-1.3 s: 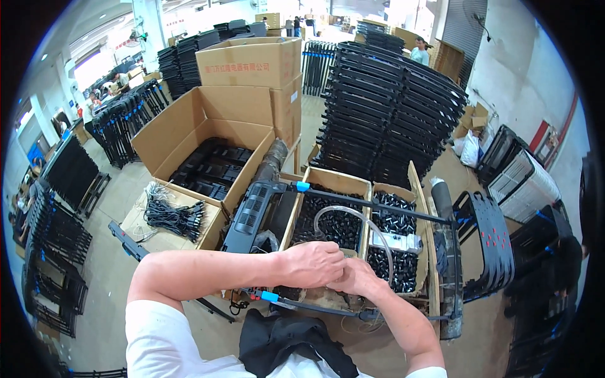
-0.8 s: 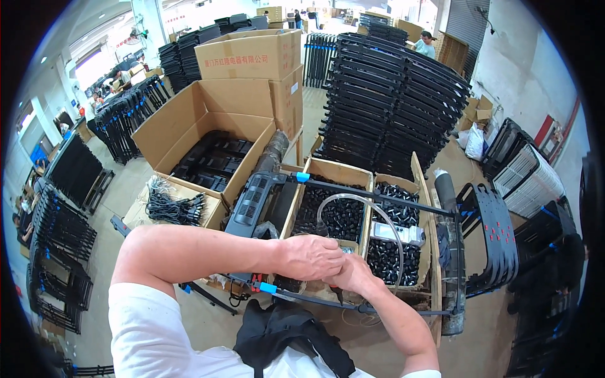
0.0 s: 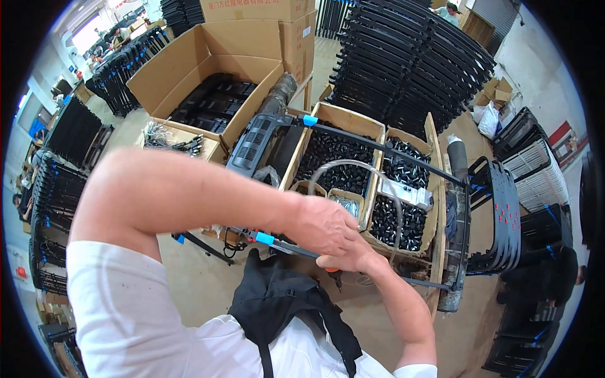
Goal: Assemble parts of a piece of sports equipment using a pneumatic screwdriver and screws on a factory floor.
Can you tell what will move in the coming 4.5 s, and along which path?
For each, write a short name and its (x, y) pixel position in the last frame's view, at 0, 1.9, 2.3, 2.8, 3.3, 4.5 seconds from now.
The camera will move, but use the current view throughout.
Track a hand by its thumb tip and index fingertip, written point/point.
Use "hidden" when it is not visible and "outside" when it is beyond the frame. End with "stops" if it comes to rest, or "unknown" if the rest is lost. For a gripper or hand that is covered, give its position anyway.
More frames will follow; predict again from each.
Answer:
orange pneumatic screwdriver: (334, 271) (315, 91) (312, 89) (302, 91) (302, 80) (295, 82)
small black screw: hidden (297, 124) (290, 113) (280, 101) hidden hidden
left hand: (332, 247)/(340, 246) (299, 126)/(303, 121) (299, 124)/(304, 120) (288, 122)/(295, 121) (307, 80)/(307, 80) (303, 78)/(303, 79)
right hand: (320, 261)/(326, 253) (303, 99)/(309, 88) (299, 97)/(305, 88) (288, 98)/(292, 91) (288, 96)/(292, 88) (286, 98)/(288, 84)

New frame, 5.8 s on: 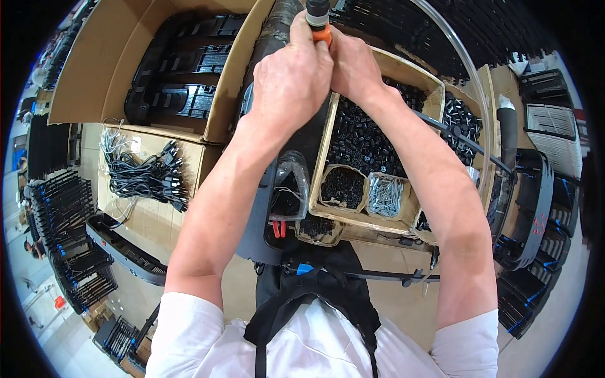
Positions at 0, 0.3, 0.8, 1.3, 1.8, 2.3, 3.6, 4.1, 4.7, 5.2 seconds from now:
orange pneumatic screwdriver: (321, 34) (333, 36) (371, 37) (459, 287) (429, 296) (423, 322) (435, 329) (443, 306) (409, 259) (388, 212)
small black screw: hidden hidden hidden hidden hidden hidden hidden hidden (339, 201) (329, 163)
left hand: (325, 51)/(304, 18) (309, 49)/(302, 28) (318, 75)/(316, 72) (360, 243)/(361, 238) (416, 311)/(442, 280) (421, 344)/(435, 318) (315, 218)/(314, 209) (329, 236)/(322, 234) (327, 204)/(337, 205) (320, 165)/(328, 163)
right hand: (312, 57)/(316, 36) (314, 59)/(324, 41) (341, 56)/(354, 44) (449, 277)/(465, 262) (412, 301)/(425, 283) (396, 329)/(408, 310) (421, 322)/(442, 308) (426, 299)/(447, 283) (383, 258)/(406, 229) (360, 210)/(381, 175)

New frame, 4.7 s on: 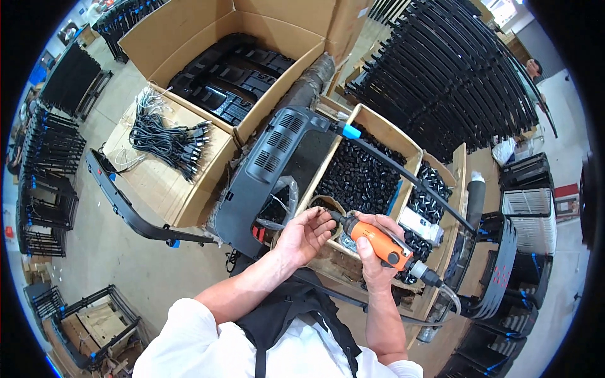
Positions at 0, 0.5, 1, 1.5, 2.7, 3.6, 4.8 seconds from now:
orange pneumatic screwdriver: (380, 244) (360, 184) (368, 133) (351, 92) (358, 88) (404, 246) (387, 189)
small black screw: (323, 209) (322, 179) (342, 143) (330, 119) hidden hidden hidden
left hand: (313, 210)/(321, 212) (315, 179)/(322, 179) (341, 150)/(347, 146) (341, 129)/(339, 132) (324, 128)/(322, 120) (342, 192)/(345, 180) (345, 196)/(345, 193)
right hand: (358, 241)/(379, 217) (345, 197)/(364, 174) (359, 142)/(374, 126) (343, 103)/(352, 94) (348, 99)/(356, 89) (390, 246)/(400, 237) (371, 190)/(373, 189)

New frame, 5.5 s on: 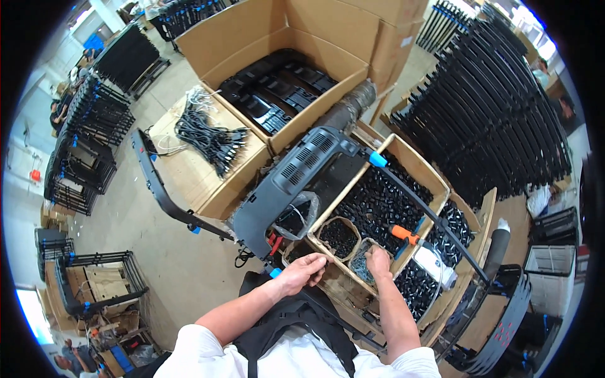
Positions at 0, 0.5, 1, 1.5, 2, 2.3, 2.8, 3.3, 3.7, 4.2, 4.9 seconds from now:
thin silver metal pin: hidden (353, 243) (307, 238) (299, 225) (279, 204) (265, 193) (273, 199) (266, 214) (282, 190) (301, 161) hidden
small black plastic cap: hidden (313, 244) (303, 240) (295, 230) (273, 215) hidden hidden hidden hidden hidden hidden
left hand: (324, 259)/(332, 261) (309, 243)/(315, 247) (300, 238)/(305, 244) (289, 225)/(297, 233) (270, 222)/(280, 225) (252, 239)/(262, 239) (250, 225)/(261, 229) (259, 216)/(271, 219) (266, 212)/(275, 223) (274, 201)/(291, 209) (274, 223)/(285, 231)
right hand: (367, 254)/(370, 254) (357, 246)/(357, 246) (311, 241)/(313, 236) (307, 228)/(301, 222) (274, 220)/(276, 208) (261, 207)/(263, 196) (277, 201)/(276, 195) (273, 212)/(270, 210) (273, 215)/(274, 210) (303, 164)/(307, 157) (307, 149)/(311, 143)

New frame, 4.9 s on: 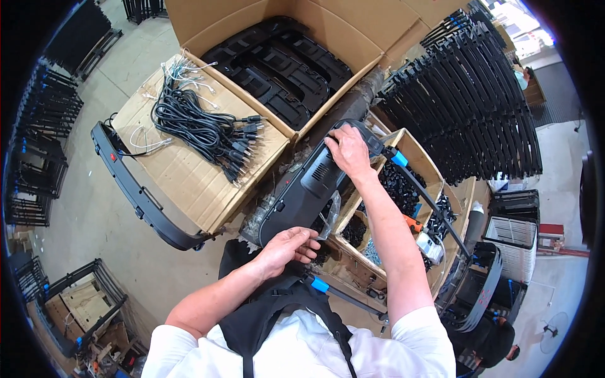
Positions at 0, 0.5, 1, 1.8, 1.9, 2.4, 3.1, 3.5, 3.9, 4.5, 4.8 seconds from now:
orange pneumatic screwdriver: (413, 224) (413, 224) (413, 224) (413, 224) (413, 224) (413, 224) (395, 207) (417, 231) (419, 224) (405, 196) (394, 161)
small black screw: hidden hidden hidden hidden hidden hidden hidden hidden (359, 192) (353, 176) hidden
left hand: (308, 231)/(316, 237) (309, 236)/(318, 240) (322, 245)/(328, 248) (349, 229)/(351, 232) (348, 221)/(350, 222) (350, 219)/(357, 224) (339, 253)/(341, 253) (342, 224)/(348, 228) (354, 182)/(362, 188) (346, 169)/(357, 173) (348, 180)/(357, 184)
right hand: (329, 142)/(333, 136) (330, 145)/(335, 136) (354, 230)/(354, 228) (345, 231)/(345, 229) (351, 231)/(352, 229) (380, 227)/(382, 221) (384, 202)/(393, 199) (401, 223)/(410, 217) (401, 218)/(416, 202) (390, 190)/(405, 176) (376, 154)/(391, 141)

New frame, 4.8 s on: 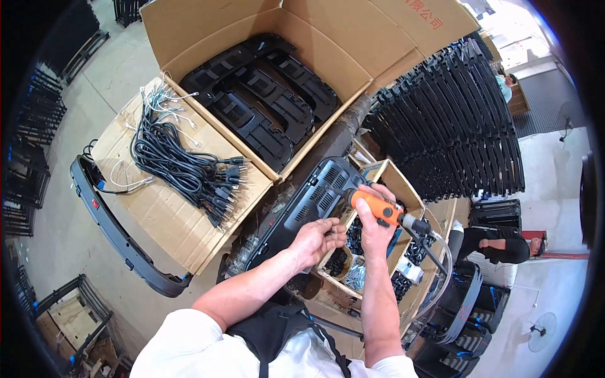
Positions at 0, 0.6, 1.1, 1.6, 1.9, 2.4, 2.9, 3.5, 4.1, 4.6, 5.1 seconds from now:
orange pneumatic screwdriver: (376, 208) (360, 181) (355, 168) (369, 220) (369, 221) (364, 227) (363, 226) (354, 196) (345, 184) (343, 268) (338, 282)
left hand: (329, 219)/(338, 222) (324, 224)/(329, 226) (316, 215)/(325, 219) (306, 197)/(318, 200) (308, 199)/(320, 202) (308, 201)/(319, 205) (310, 202)/(323, 208) (316, 244)/(326, 245) (305, 255)/(313, 257) (283, 241)/(295, 245) (281, 248)/(294, 249)
right hand: (359, 202)/(374, 186) (342, 178)/(356, 162) (333, 169)/(341, 158) (349, 218)/(363, 196) (349, 220)/(363, 199) (345, 226)/(360, 203) (340, 226)/(352, 202) (335, 194)/(347, 176) (326, 184)/(333, 171) (324, 267)/(336, 240) (320, 281)/(331, 256)

